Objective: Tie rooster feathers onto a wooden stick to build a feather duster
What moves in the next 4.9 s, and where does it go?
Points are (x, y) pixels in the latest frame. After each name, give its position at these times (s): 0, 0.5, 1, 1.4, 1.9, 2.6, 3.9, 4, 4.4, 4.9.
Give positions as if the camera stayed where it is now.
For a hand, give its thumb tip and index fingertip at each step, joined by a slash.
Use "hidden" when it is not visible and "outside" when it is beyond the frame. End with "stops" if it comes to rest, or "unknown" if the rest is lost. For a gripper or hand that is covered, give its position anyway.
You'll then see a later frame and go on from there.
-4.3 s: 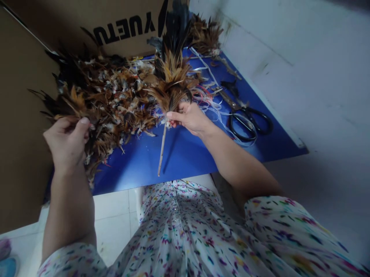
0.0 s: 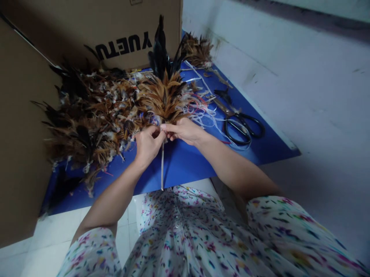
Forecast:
feather duster on wooden stick: (164, 97) (165, 95) (170, 92) (172, 90) (172, 90) (170, 91) (160, 94) stops
small brown feather tuft: hidden hidden hidden (138, 127) (138, 125) (142, 112) (152, 113) (152, 113) hidden hidden
left hand: (164, 129)/(162, 137) (166, 132)/(164, 137) (151, 124)/(155, 123) (139, 133)/(138, 134) (137, 131)/(136, 132) (153, 124)/(145, 128) (162, 133)/(155, 134) (163, 133)/(155, 135) (163, 133)/(158, 134) (164, 134)/(163, 138)
right hand: (158, 127)/(164, 132) (158, 127)/(165, 131) (160, 121)/(168, 126) (164, 119)/(170, 123) (163, 119)/(170, 124) (161, 121)/(167, 126) (160, 130)/(162, 133) (160, 130)/(163, 133) (161, 130)/(163, 133) (161, 129)/(161, 132)

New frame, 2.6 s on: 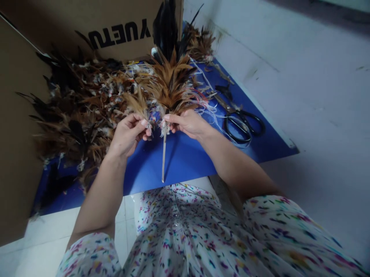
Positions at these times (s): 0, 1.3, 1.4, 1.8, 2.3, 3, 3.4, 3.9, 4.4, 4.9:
feather duster on wooden stick: (170, 85) (160, 87) (160, 87) (159, 86) (159, 86) (166, 85) (170, 83) (182, 84) stops
small brown feather tuft: (140, 107) (151, 108) (151, 108) hidden hidden hidden hidden hidden hidden hidden
left hand: (151, 120)/(143, 124) (162, 129)/(153, 130) (162, 129)/(153, 131) (162, 130)/(156, 130) (163, 131)/(162, 135) (167, 127)/(165, 133) (166, 118)/(162, 130) (175, 120)/(169, 132) (177, 117)/(172, 131) (170, 115)/(174, 127)
right hand: (160, 117)/(166, 122) (159, 126)/(161, 130) (159, 126)/(162, 130) (160, 127)/(162, 129) (161, 126)/(160, 128) (161, 124)/(162, 129) (160, 124)/(159, 128) (158, 113)/(163, 127) (162, 109)/(163, 121) (164, 108)/(162, 122)

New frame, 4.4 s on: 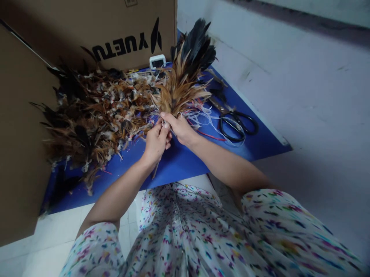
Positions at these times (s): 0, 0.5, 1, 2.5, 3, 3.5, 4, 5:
small brown feather tuft: hidden hidden hidden (107, 101) (148, 114) (156, 112) (159, 112) hidden
left hand: (173, 120)/(169, 133) (166, 118)/(171, 129) (125, 124)/(127, 121) (114, 102)/(112, 110) (156, 119)/(146, 119) (167, 125)/(156, 121) (170, 125)/(155, 123) (172, 124)/(171, 128)
right hand: (159, 113)/(161, 124) (161, 112)/(160, 124) (160, 110)/(160, 120) (160, 109)/(162, 119) (161, 107)/(161, 119) (161, 106)/(163, 116) (161, 108)/(163, 116) (159, 109)/(165, 128)

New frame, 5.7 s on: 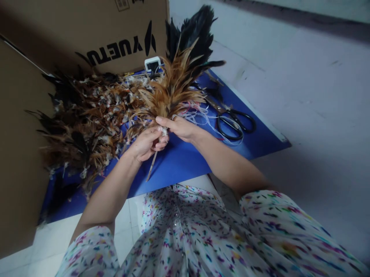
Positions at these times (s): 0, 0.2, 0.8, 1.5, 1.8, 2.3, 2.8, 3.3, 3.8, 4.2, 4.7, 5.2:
feather duster on wooden stick: (172, 88) (170, 91) (159, 94) (159, 96) (157, 97) (155, 101) (160, 100) (161, 99) stops
left hand: (169, 128)/(166, 134) (170, 128)/(163, 135) (164, 124)/(158, 137) (165, 126)/(162, 135) (165, 126)/(160, 136) (164, 125)/(162, 139) (166, 129)/(164, 137) (165, 130)/(161, 135) (162, 131)/(160, 133) (162, 131)/(161, 136) (163, 131)/(164, 138) (166, 132)/(162, 138)
right hand: (154, 118)/(156, 130) (155, 119)/(155, 131) (155, 119)/(157, 133) (154, 124)/(162, 134) (154, 124)/(160, 134) (148, 133)/(152, 135) (149, 126)/(153, 133) (151, 123)/(153, 131) (151, 122)/(151, 130) unknown

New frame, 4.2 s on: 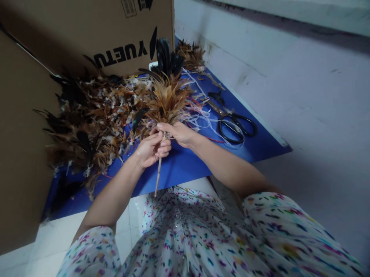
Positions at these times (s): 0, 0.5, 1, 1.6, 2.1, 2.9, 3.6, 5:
feather duster on wooden stick: (166, 101) (166, 100) (167, 100) (138, 94) (136, 100) (126, 96) (130, 95) (134, 97)
white plastic tying string: hidden hidden hidden hidden hidden hidden (184, 99) (178, 93)
left hand: (165, 132)/(164, 137) (166, 133)/(167, 139) (170, 133)/(165, 139) (148, 120)/(147, 126) (145, 123)/(146, 128) (140, 118)/(140, 124) (143, 118)/(142, 125) (145, 119)/(145, 127)

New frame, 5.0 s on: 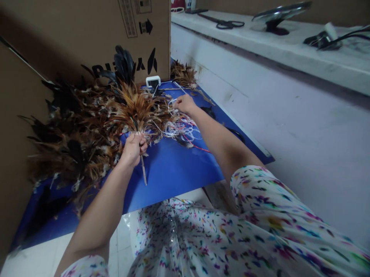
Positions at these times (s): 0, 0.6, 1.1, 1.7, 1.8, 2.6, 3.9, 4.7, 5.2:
feather duster on wooden stick: (134, 108) (135, 109) (137, 108) (137, 107) (137, 107) (136, 106) (138, 109) (142, 102) (150, 108)
white plastic tying string: (174, 105) (186, 98) (195, 104) (198, 117) (201, 116) (211, 112) (193, 119) (160, 140) (157, 145)
left hand: (144, 129)/(143, 137) (145, 129)/(144, 137) (145, 132)/(143, 137) (145, 133)/(144, 138) (145, 133)/(144, 138) (146, 131)/(144, 138) (147, 132)/(145, 138) (152, 130)/(153, 140) (159, 134)/(156, 145)
right hand: (175, 106)/(175, 107) (193, 89)/(197, 91) (196, 93)/(200, 96) (195, 104)/(196, 109) (199, 102)/(200, 106) (215, 98)/(221, 94) (196, 114)/(193, 116) (164, 141)/(159, 144) (158, 151)/(153, 153)

